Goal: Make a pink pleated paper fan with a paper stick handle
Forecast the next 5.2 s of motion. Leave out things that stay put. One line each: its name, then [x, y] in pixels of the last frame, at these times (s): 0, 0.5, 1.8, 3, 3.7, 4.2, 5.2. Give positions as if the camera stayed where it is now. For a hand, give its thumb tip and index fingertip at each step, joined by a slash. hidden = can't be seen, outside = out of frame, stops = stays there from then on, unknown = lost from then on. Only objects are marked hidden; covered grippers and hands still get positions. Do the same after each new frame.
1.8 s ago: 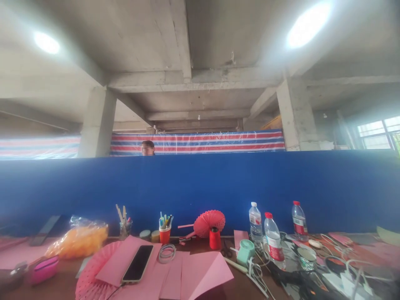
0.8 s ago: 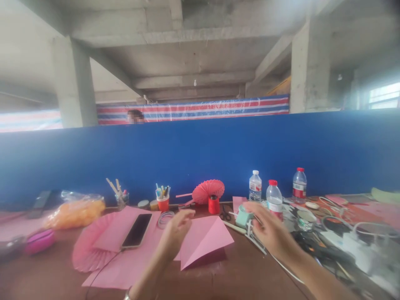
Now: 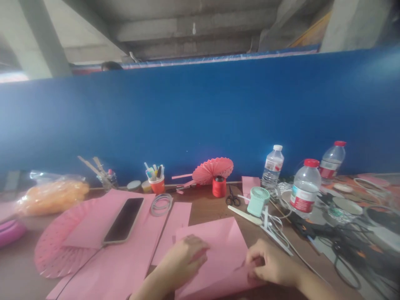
pink paper sheet with a fold: [216, 257] [213, 256] [239, 275] [221, 225] [210, 220] [218, 227] [215, 232]
left hand: [205, 255]/[212, 249] [192, 234]/[195, 225] outside/[242, 299] [210, 222]/[209, 207] [206, 214]/[205, 212] [216, 232]/[214, 221] [204, 215]/[204, 215]
right hand: [252, 278]/[253, 277] [242, 250]/[238, 232] [241, 242]/[239, 244] unknown

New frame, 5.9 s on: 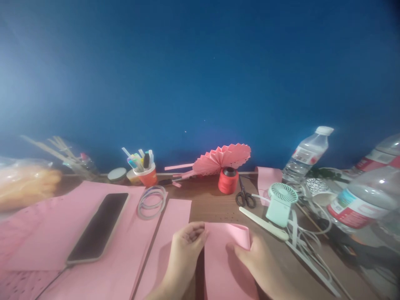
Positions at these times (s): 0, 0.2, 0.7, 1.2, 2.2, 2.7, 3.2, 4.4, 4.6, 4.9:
pink paper sheet with a fold: [226, 262] [226, 262] [227, 262] [226, 262] [233, 277] [228, 229] [228, 230] [230, 275] [230, 280] [225, 275]
left hand: [209, 231]/[208, 226] [209, 231]/[208, 227] [207, 230]/[205, 227] [206, 230]/[204, 227] [217, 262]/[213, 250] [190, 216]/[190, 205] [190, 217]/[191, 206] [183, 279]/[190, 289] outside outside
right hand: [232, 242]/[227, 227] [232, 242]/[227, 228] [236, 230]/[229, 226] [241, 225]/[243, 230] [249, 220]/[248, 225] [259, 206]/[256, 205] [258, 206]/[256, 205] [285, 299]/outside outside [249, 289]/[255, 292]

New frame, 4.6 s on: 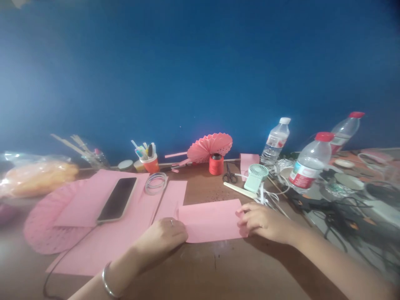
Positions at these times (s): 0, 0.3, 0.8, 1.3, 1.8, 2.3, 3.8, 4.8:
pink paper sheet with a fold: [212, 221] [210, 221] [212, 223] [210, 222] [212, 221] [208, 213] [215, 198] [219, 204]
left hand: [181, 236]/[186, 244] [197, 247]/[195, 248] [205, 233]/[206, 205] [190, 230]/[190, 205] [192, 231]/[189, 204] [205, 203]/[205, 196] [222, 199]/[224, 188] [219, 202]/[221, 190]
right hand: [248, 231]/[246, 240] [225, 226]/[230, 230] [212, 223]/[205, 203] [232, 227]/[230, 200] [231, 225]/[239, 199] [219, 199]/[216, 195] [220, 184]/[221, 171] [229, 176]/[228, 171]

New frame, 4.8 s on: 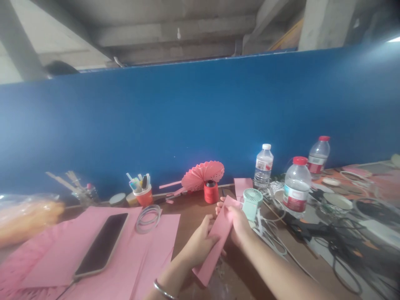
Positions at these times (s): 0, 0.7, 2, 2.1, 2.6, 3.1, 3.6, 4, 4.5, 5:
pink paper sheet with a fold: [217, 239] [218, 238] [218, 239] [218, 240] [217, 240] [224, 225] [224, 225] [228, 217] [222, 212] [213, 208]
left hand: [217, 237]/[219, 222] [215, 238]/[220, 211] [214, 238]/[220, 213] [215, 239]/[220, 213] [214, 240]/[221, 215] [211, 232]/[218, 220] [211, 228]/[217, 218] [210, 224]/[215, 214] [205, 221]/[210, 212] [197, 219]/[200, 210]
right hand: [225, 205]/[223, 199] [224, 201]/[226, 200] [224, 202]/[226, 200] [224, 203]/[225, 200] [230, 199]/[230, 205] unknown

